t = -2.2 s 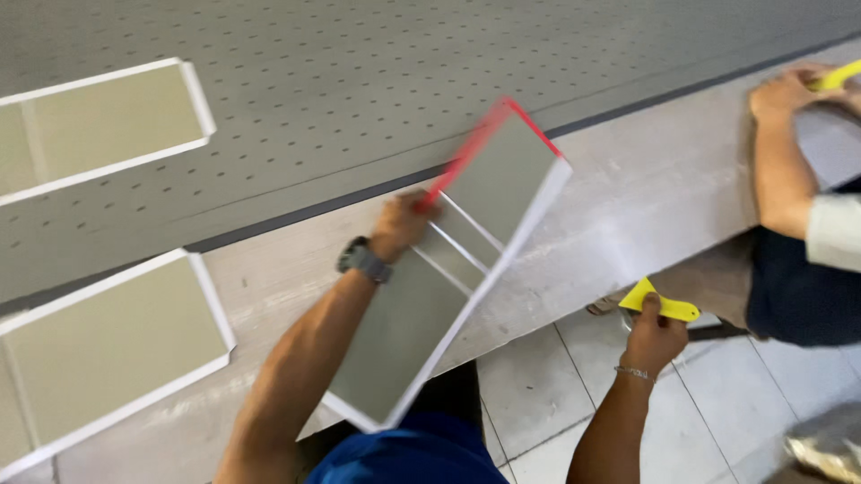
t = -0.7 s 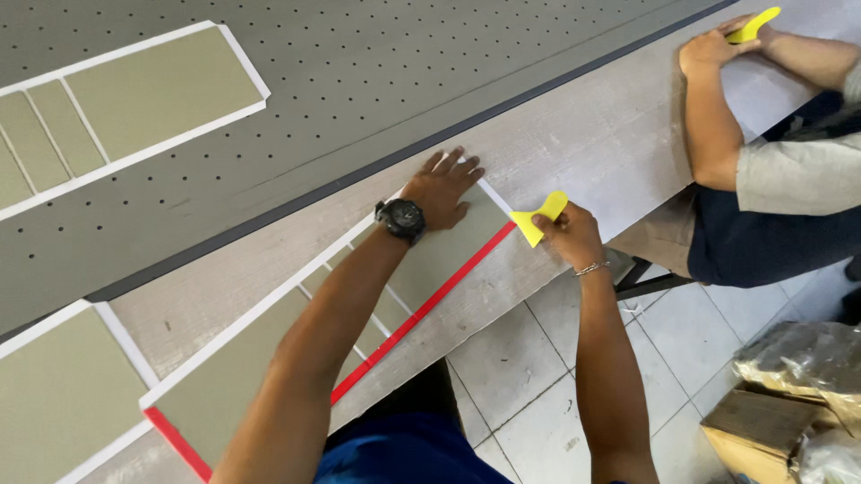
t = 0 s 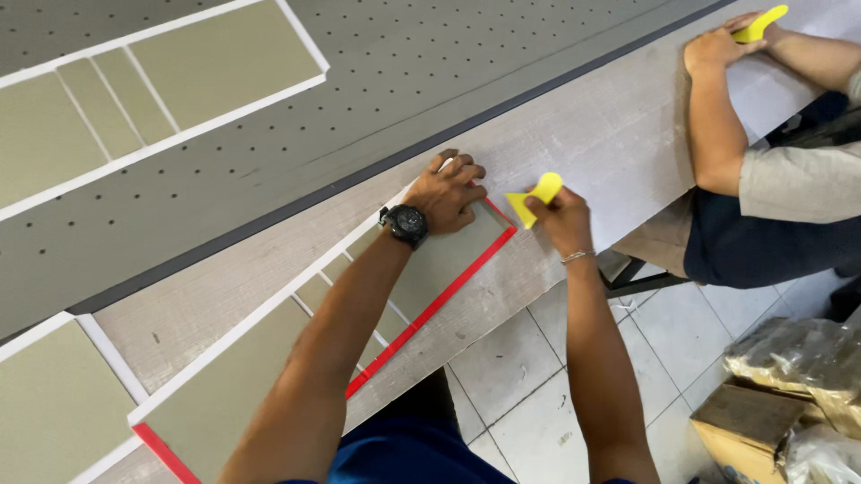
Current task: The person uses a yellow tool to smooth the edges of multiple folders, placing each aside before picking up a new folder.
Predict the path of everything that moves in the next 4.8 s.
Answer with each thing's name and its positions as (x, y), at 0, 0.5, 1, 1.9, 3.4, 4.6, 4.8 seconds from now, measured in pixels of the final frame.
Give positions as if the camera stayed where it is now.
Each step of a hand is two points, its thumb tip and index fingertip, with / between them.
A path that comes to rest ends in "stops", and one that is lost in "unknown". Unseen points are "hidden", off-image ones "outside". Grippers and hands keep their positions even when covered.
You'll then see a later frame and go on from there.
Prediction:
yellow plastic scraper: (534, 199) (474, 242) (473, 185) (506, 190) (423, 256) (488, 214) (420, 219)
red-covered grey board folder: (339, 327) (339, 327) (335, 327) (315, 341) (308, 345) (344, 329) (365, 312)
left hand: (469, 208)/(481, 196) (439, 179)/(444, 179) (415, 249)/(361, 217) (414, 286)/(384, 240) (401, 317)/(387, 272) (363, 315)/(329, 268) (384, 295)/(355, 255)
right hand: (523, 199)/(530, 192) (474, 248)/(465, 242) (468, 188)/(463, 186) (505, 196)/(509, 179) (442, 259)/(414, 255) (484, 216)/(490, 208) (410, 225)/(399, 222)

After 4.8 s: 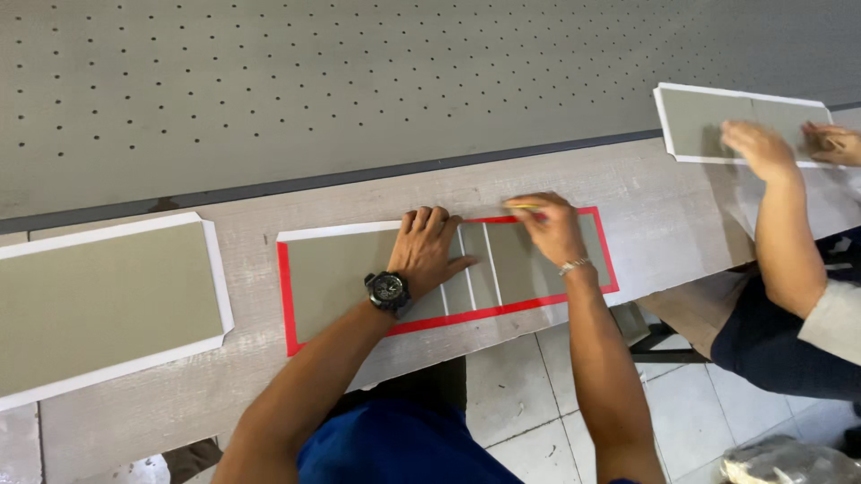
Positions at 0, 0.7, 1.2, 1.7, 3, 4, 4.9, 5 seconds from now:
yellow plastic scraper: (526, 206) (547, 211) (446, 206) (426, 271) (349, 235) (619, 209) (349, 133) (365, 144)
red-covered grey board folder: (452, 273) (452, 273) (446, 272) (444, 273) (444, 273) (453, 277) (569, 56) (569, 56)
red-covered grey board folder: (94, 307) (94, 307) (94, 307) (94, 307) (94, 307) (94, 307) (207, 281) (239, 278)
left hand: (472, 264)/(459, 221) (453, 284)/(450, 240) (395, 278)/(377, 233) (383, 287)/(369, 244) (297, 280)/(301, 251) (284, 280)/(277, 245) (367, 303)/(323, 264) (391, 306)/(353, 264)
right hand: (514, 209)/(507, 203) (543, 218)/(546, 211) (436, 214)/(432, 209) (440, 273)/(422, 268) (350, 246)/(354, 240) (618, 226)/(617, 207) (347, 140)/(355, 128) (363, 151)/(369, 137)

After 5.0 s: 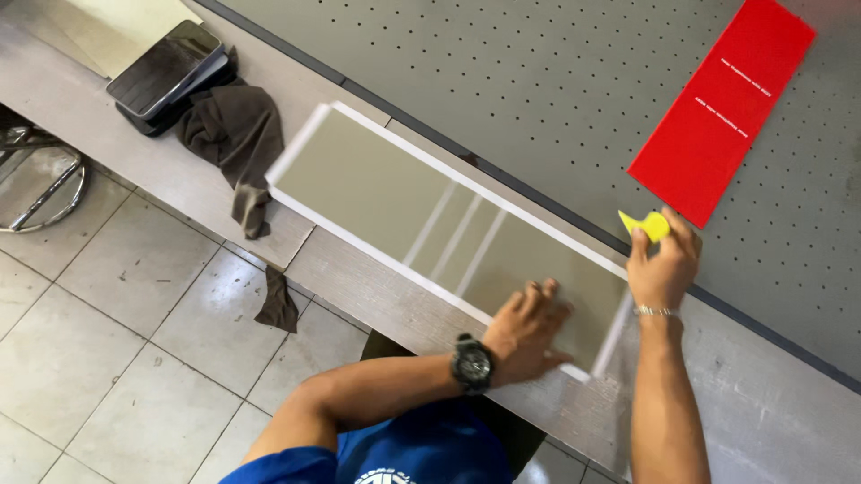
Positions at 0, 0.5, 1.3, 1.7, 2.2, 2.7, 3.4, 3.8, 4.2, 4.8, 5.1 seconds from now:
yellow plastic scraper: (647, 226) outside (675, 397) (683, 420) (656, 419) (692, 382) (750, 433) (726, 359) (734, 365) (675, 395) (655, 346)
red-covered grey board folder: (453, 239) (534, 290) (519, 285) stops
left hand: (571, 364)/(569, 307) (653, 415)/(667, 392) (682, 386)/(696, 392) (692, 377)/(690, 381) (697, 343)/(693, 346) (670, 306)/(693, 304) (647, 375)/(658, 309) (650, 375)/(667, 313) (650, 374)/(659, 325) (641, 372)/(651, 332) (621, 369)/(645, 330)
right hand: (640, 229)/(657, 224) outside (669, 406)/(676, 411) (674, 418)/(673, 423) (653, 423)/(651, 430) (702, 398)/(692, 378) (745, 439)/(756, 435) (724, 364)/(729, 362) (735, 365)/(738, 367) (686, 406)/(684, 392) (671, 362)/(661, 342)

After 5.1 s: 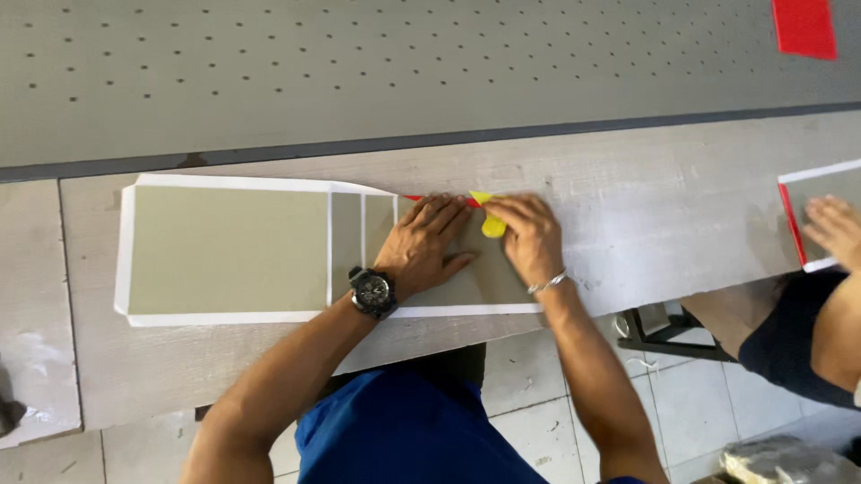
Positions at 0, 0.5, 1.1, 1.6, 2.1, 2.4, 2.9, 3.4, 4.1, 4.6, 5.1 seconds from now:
yellow plastic scraper: (488, 214) (499, 271) (514, 202) (477, 212) (612, 189) (454, 215) (413, 206) (467, 232) (371, 221) (326, 247) (291, 270)
red-covered grey board folder: (342, 250) (342, 250) (426, 261) (422, 261) (422, 261) (422, 261) (423, 259) (431, 266) stops
left hand: (472, 258)/(468, 209) (405, 250)/(402, 186) (484, 249)/(468, 198) (454, 249)/(454, 210) (449, 244)/(452, 214) (430, 232)/(438, 205) (394, 255)/(376, 211) (378, 269)/(367, 226) (347, 265)/(334, 219) (309, 267)/(284, 225) (256, 267)/(234, 220)
right hand: (509, 217)/(489, 208) (510, 277)/(491, 263) (522, 211)/(510, 201) (495, 219)/(479, 207) (605, 200)/(609, 195) (466, 228)/(457, 214) (429, 211)/(415, 207) (482, 231)/(474, 222) (382, 229)/(376, 217) (342, 249)/(322, 248) (307, 261)/(282, 260)

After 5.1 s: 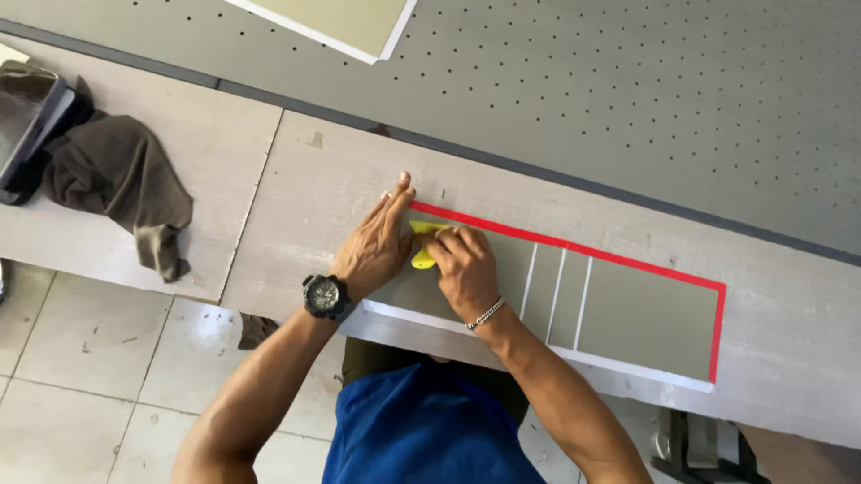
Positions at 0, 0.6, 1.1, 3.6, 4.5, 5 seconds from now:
yellow plastic scraper: (425, 243) (596, 237) (765, 326) (458, 252) (702, 409) (720, 409)
red-covered grey board folder: (545, 294) (545, 294) (547, 307) (548, 299) (551, 312) (511, 237)
left hand: (404, 230)/(412, 184) (400, 224)/(416, 205) (441, 220)/(422, 217) unknown
right hand: (440, 241)/(422, 233) (586, 246)/(599, 239) (759, 321)/(761, 326) (460, 259)/(449, 237) (705, 406)/(702, 396) (720, 399)/(726, 403)

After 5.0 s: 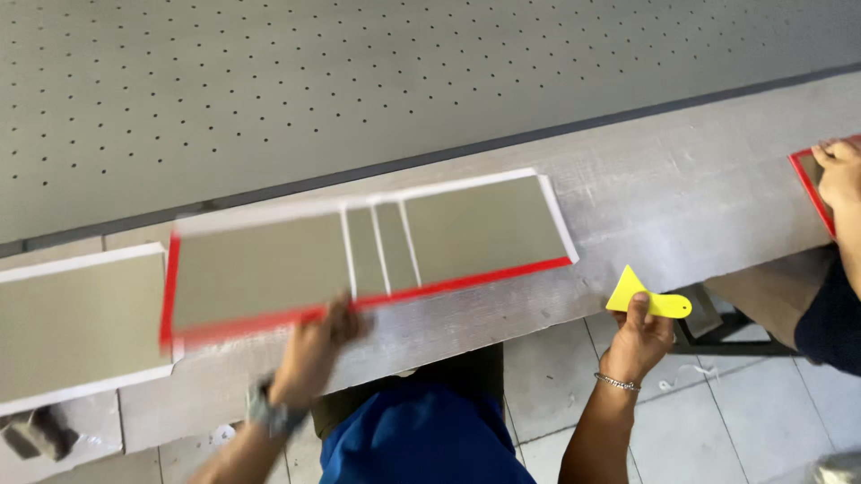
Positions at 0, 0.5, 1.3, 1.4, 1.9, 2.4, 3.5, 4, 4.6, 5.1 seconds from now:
yellow plastic scraper: (644, 298) (454, 316) (615, 269) (613, 270) (607, 254) (613, 240) (545, 169) (601, 301) (590, 207) (589, 211)
red-covered grey board folder: (370, 253) (385, 289) (387, 303) (387, 303) (387, 303) (387, 303) (386, 301) (384, 286) (383, 275) (383, 275)
left hand: (345, 292)/(366, 313) (441, 285)/(449, 262) (529, 223)/(553, 190) (537, 222)/(566, 189) (539, 222)/(566, 197) (541, 218)/(547, 210) (475, 243)/(435, 204) (488, 246)/(456, 215) (495, 260)/(485, 212) (494, 258)/(484, 215)
right hand: (639, 291)/(647, 290) (452, 320)/(457, 311) (611, 267)/(618, 265) (609, 269)/(615, 268) (602, 257)/(608, 256) (604, 239)/(609, 237) (538, 175)/(538, 173) (589, 304)/(584, 301) (584, 220)/(589, 211) (580, 222)/(586, 215)

